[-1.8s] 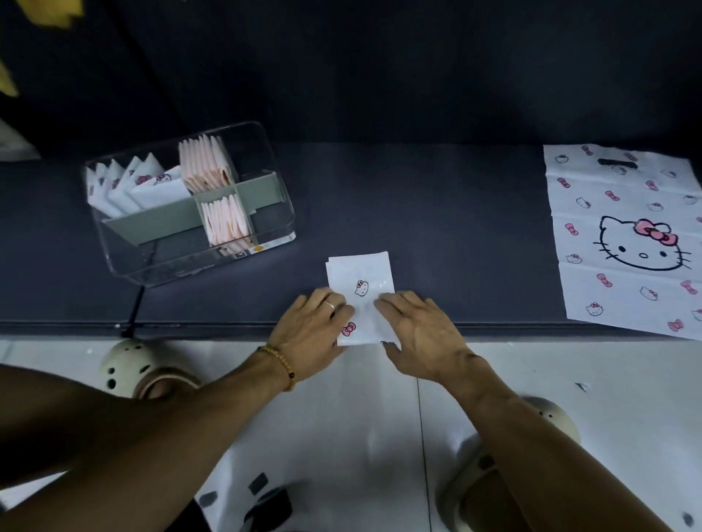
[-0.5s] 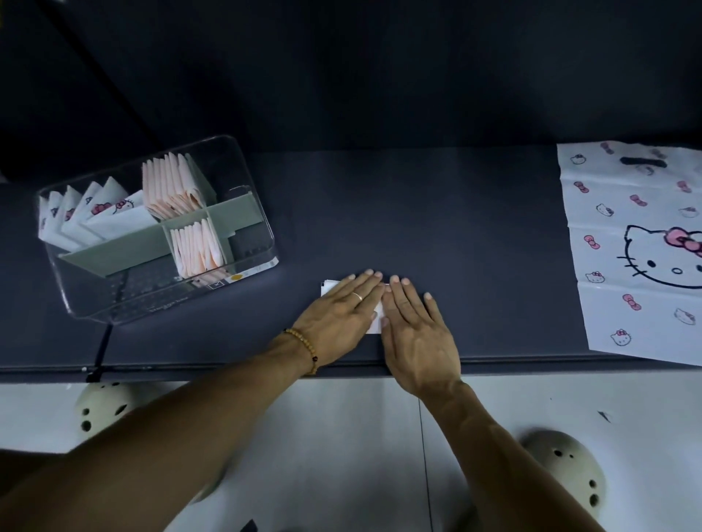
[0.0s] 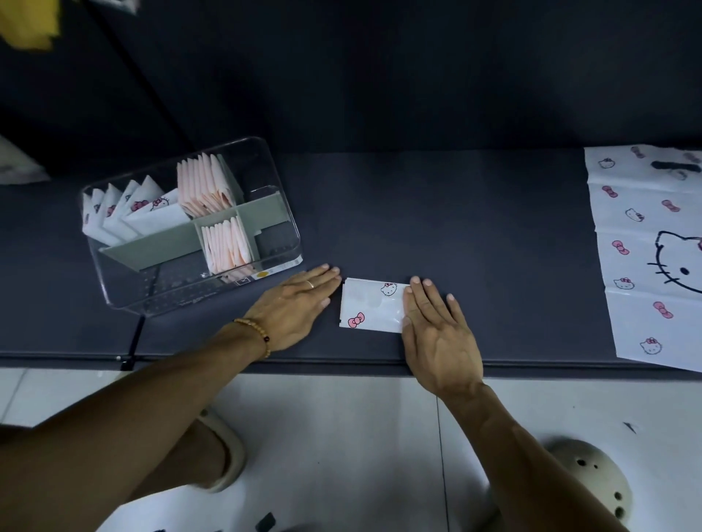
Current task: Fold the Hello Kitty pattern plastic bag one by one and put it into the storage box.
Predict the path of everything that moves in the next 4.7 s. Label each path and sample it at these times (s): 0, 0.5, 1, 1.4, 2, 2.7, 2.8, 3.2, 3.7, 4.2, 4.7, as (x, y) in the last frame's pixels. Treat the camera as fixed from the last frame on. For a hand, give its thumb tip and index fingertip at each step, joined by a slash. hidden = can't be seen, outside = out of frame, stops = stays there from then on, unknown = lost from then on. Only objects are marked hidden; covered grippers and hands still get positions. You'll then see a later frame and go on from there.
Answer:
white Hello Kitty plastic bag: (375, 306) (380, 308) (285, 262) (199, 205) (148, 197) (163, 206) stops
white Hello Kitty plastic bag: (653, 256) (653, 256) (653, 256) (653, 256) (653, 256) (653, 256) (653, 256) (653, 256) (591, 242) (507, 261) (460, 263)
left hand: (325, 294)/(339, 267) (370, 288)/(368, 281) (259, 253)/(252, 247) (139, 221)/(120, 193) (85, 214)/(85, 208) (168, 224)/(180, 216) (238, 233)/(245, 228) (457, 269)/(466, 265) (537, 353)/(540, 281) (429, 281)/(436, 282) (373, 255)/(380, 264)
right hand: (409, 316)/(412, 290) (406, 318)/(411, 286) (300, 242)/(298, 256) (211, 195)/(197, 203) (137, 188)/(141, 210) (289, 163)/(269, 165) (384, 178)/(369, 179) (647, 322)/(694, 307) (542, 301)/(530, 306) (615, 258)/(632, 245) (542, 278)/(557, 307)

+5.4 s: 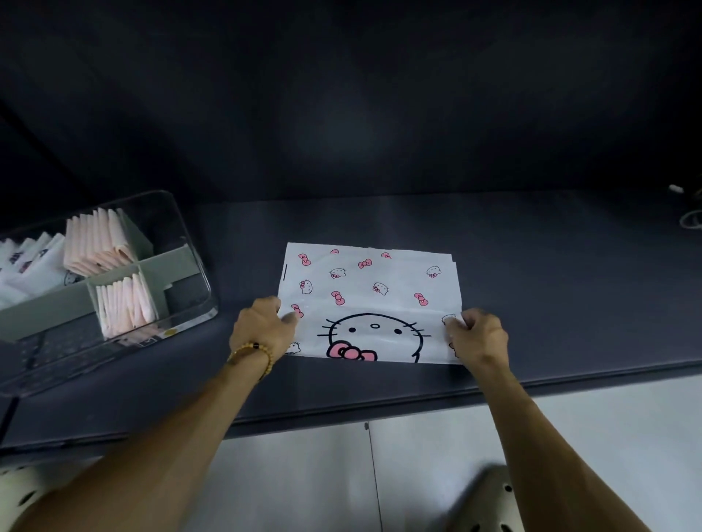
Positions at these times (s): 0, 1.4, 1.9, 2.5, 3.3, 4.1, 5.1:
white Hello Kitty plastic bag: (370, 305) (374, 305) (373, 304) (364, 295) (368, 338) (376, 339) (355, 332)
left hand: (294, 311)/(276, 324) (334, 338)/(336, 312) (337, 341)/(341, 318) (320, 324)/(328, 319) (286, 316)/(270, 308) (313, 346)/(312, 302) (294, 442)/(303, 384)
right hand: (454, 324)/(454, 338) (359, 339)/(362, 305) (409, 363)/(407, 348) (415, 360)/(423, 335) (444, 331)/(463, 352) (320, 334)/(324, 301) (365, 383)/(363, 366)

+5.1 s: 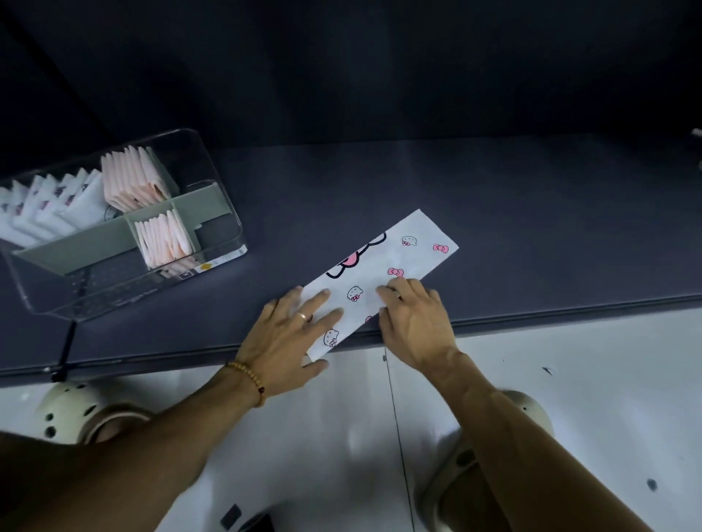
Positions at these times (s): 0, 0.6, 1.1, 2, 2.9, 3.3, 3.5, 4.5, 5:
white Hello Kitty plastic bag: (371, 279) (362, 265) (351, 266) (359, 285) (341, 291) (335, 309) (333, 299) (332, 289) (341, 292)
left hand: (324, 362)/(330, 313) (344, 286)/(346, 289) (337, 281)/(327, 292) (345, 294)/(346, 271) (319, 298)/(329, 260) (332, 363)/(323, 314) (316, 327)/(326, 315) (307, 275)/(295, 268) (338, 285)/(352, 259)
right hand: (388, 312)/(385, 298) (390, 279)/(397, 299) (382, 259)/(387, 267) (382, 300)/(393, 277) (377, 285)/(370, 269) (354, 363)/(360, 326) (360, 339)/(356, 307) (360, 293)/(365, 276) (362, 297)/(365, 274)

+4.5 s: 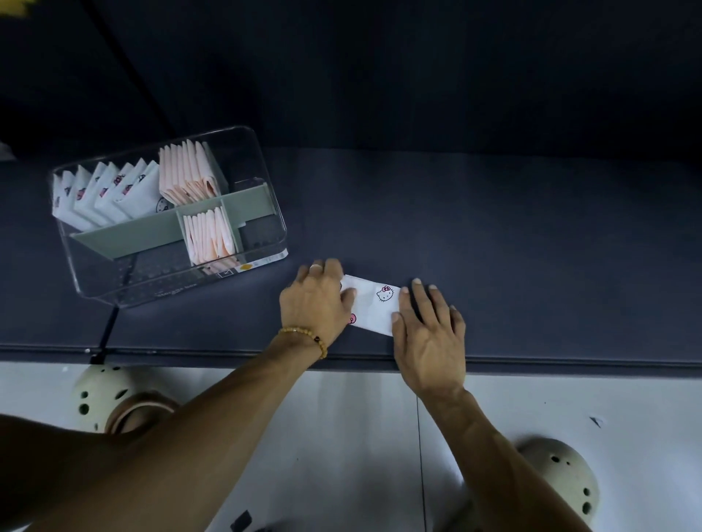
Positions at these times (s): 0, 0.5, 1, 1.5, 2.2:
white Hello Kitty plastic bag: (371, 305) (380, 309) (369, 306) (369, 310) (185, 182)
left hand: (347, 287)/(335, 279) (377, 301)/(395, 276) (336, 285)/(339, 257) (369, 302)/(359, 299) (123, 190)/(112, 179)
right hand: (401, 314)/(407, 295) (402, 318)/(407, 293) (399, 316)/(404, 289) (399, 307)/(404, 286) (220, 178)/(210, 183)

